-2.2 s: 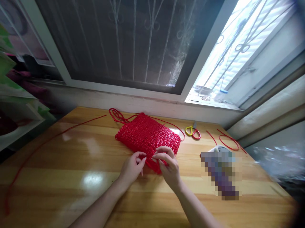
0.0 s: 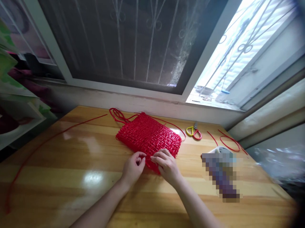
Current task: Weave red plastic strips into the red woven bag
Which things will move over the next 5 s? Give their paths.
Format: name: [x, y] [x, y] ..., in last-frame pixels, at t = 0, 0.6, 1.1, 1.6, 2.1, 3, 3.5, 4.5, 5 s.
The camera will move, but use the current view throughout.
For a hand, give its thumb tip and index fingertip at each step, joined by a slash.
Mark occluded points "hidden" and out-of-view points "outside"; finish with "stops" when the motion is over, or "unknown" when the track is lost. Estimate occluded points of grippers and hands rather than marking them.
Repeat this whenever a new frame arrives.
red plastic weaving strip: [147, 161] [146, 160] [143, 158] [144, 159] [132, 149] [120, 143] [124, 147] [155, 160] [155, 161]
left hand: [145, 159]/[146, 158] [144, 157]/[144, 155] [141, 152]/[140, 151] [144, 153]/[141, 155] [130, 145]/[128, 146] [114, 138]/[113, 142] [130, 147]/[129, 145] [162, 166]/[157, 161] [153, 164]/[155, 156]
right hand: [159, 160]/[150, 162] [158, 158]/[150, 161] [150, 163]/[148, 154] [149, 162]/[150, 146] [150, 161]/[149, 157] [150, 162]/[146, 152] [152, 162]/[147, 155] [157, 157]/[158, 161] [158, 161]/[162, 168]

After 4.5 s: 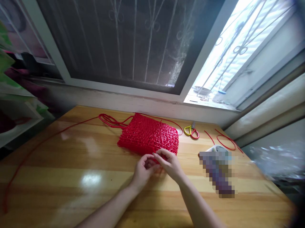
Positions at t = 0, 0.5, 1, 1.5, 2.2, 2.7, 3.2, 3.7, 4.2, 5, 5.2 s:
red plastic weaving strip: [153, 159] [153, 160] [153, 160] [157, 160] [154, 158] [149, 155] [148, 153] [139, 152] [133, 150] [125, 146] [125, 148]
left hand: [160, 164]/[155, 160] [151, 162]/[153, 154] [154, 162]/[154, 155] [156, 164]/[155, 154] [154, 158]/[153, 152] [149, 150]/[147, 150] [146, 150]/[144, 151] [135, 148]/[134, 149] [131, 148]/[129, 149] [120, 144]/[119, 145] [123, 144]/[121, 147]
right hand: [155, 155]/[156, 159] [156, 159]/[160, 166] [157, 159]/[160, 166] [160, 158]/[163, 165] [158, 153]/[161, 158] [151, 155]/[156, 159] [148, 164]/[149, 156] [149, 157]/[154, 161] [155, 153]/[153, 157] [151, 153]/[152, 152] [150, 154]/[150, 153]

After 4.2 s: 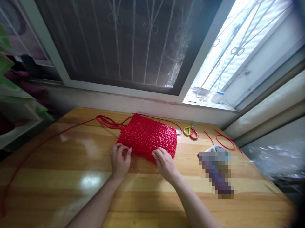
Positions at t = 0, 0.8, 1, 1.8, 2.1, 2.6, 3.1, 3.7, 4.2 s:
red plastic weaving strip: [133, 151] [124, 147] [124, 149] [143, 160] [148, 159] [148, 160] [148, 159] stops
left hand: [131, 149]/[128, 150] [119, 145]/[118, 146] [123, 145]/[120, 148] [143, 153]/[141, 154] [148, 160]/[148, 152] [150, 159]/[149, 153] [151, 157]/[150, 152] [149, 156]/[148, 153] [147, 154]/[147, 152]
right hand: [155, 154]/[153, 157] [150, 154]/[151, 153] [150, 155]/[149, 154] [145, 165]/[148, 169] [152, 159]/[155, 169] [152, 158]/[154, 166] [152, 157]/[154, 166] [151, 157]/[154, 165] [152, 155]/[155, 162]

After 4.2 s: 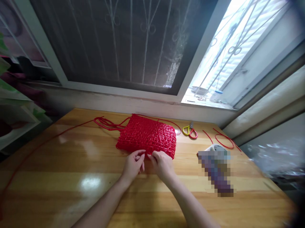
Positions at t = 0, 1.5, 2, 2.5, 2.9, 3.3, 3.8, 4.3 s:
red plastic weaving strip: [146, 158] [130, 148] [120, 144] [123, 145] [124, 148] [125, 148] [135, 158] [137, 153]
left hand: [146, 154]/[146, 153] [126, 145]/[125, 146] [117, 141]/[115, 142] [120, 143]/[114, 143] [123, 144]/[118, 145] [124, 144]/[122, 144] [133, 151]/[129, 151] [133, 148]/[131, 148]
right hand: [151, 155]/[154, 162] [145, 153]/[145, 151] [144, 152]/[141, 150] [155, 151]/[151, 146] [155, 151]/[150, 147] [151, 151]/[147, 146] [139, 162]/[136, 160] [143, 158]/[145, 165]

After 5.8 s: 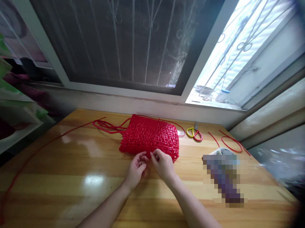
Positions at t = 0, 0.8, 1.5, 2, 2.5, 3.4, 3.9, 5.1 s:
red plastic weaving strip: [149, 156] [146, 154] [146, 154] [141, 152] [128, 148] [141, 160] [146, 156] [152, 155]
left hand: [147, 164]/[146, 154] [143, 155]/[143, 153] [142, 154]/[140, 150] [137, 152]/[137, 152] [124, 148]/[124, 151] [138, 153]/[139, 156] [145, 166]/[145, 154] [151, 163]/[148, 151]
right hand: [152, 153]/[154, 159] [149, 152]/[150, 158] [151, 154]/[148, 155] [151, 155]/[150, 147] [147, 154]/[146, 152] [145, 161]/[143, 162] [150, 154]/[152, 159] [155, 153]/[157, 158]

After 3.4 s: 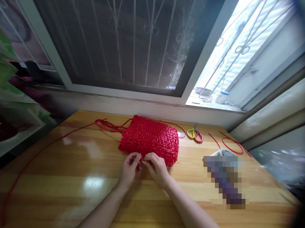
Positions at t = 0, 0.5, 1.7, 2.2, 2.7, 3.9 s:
red plastic weaving strip: [142, 161] [147, 158] [153, 156] [151, 153] [150, 153] [149, 155]
left hand: [139, 154]/[140, 157] [146, 167]/[146, 155] [152, 164]/[149, 153] [152, 163]/[148, 153] [151, 163]/[148, 152] [147, 155]/[145, 151]
right hand: [146, 162]/[144, 163] [151, 155]/[153, 160] [156, 154]/[158, 159] [155, 149]/[156, 152] [153, 149]/[154, 153] [154, 151]/[155, 155]

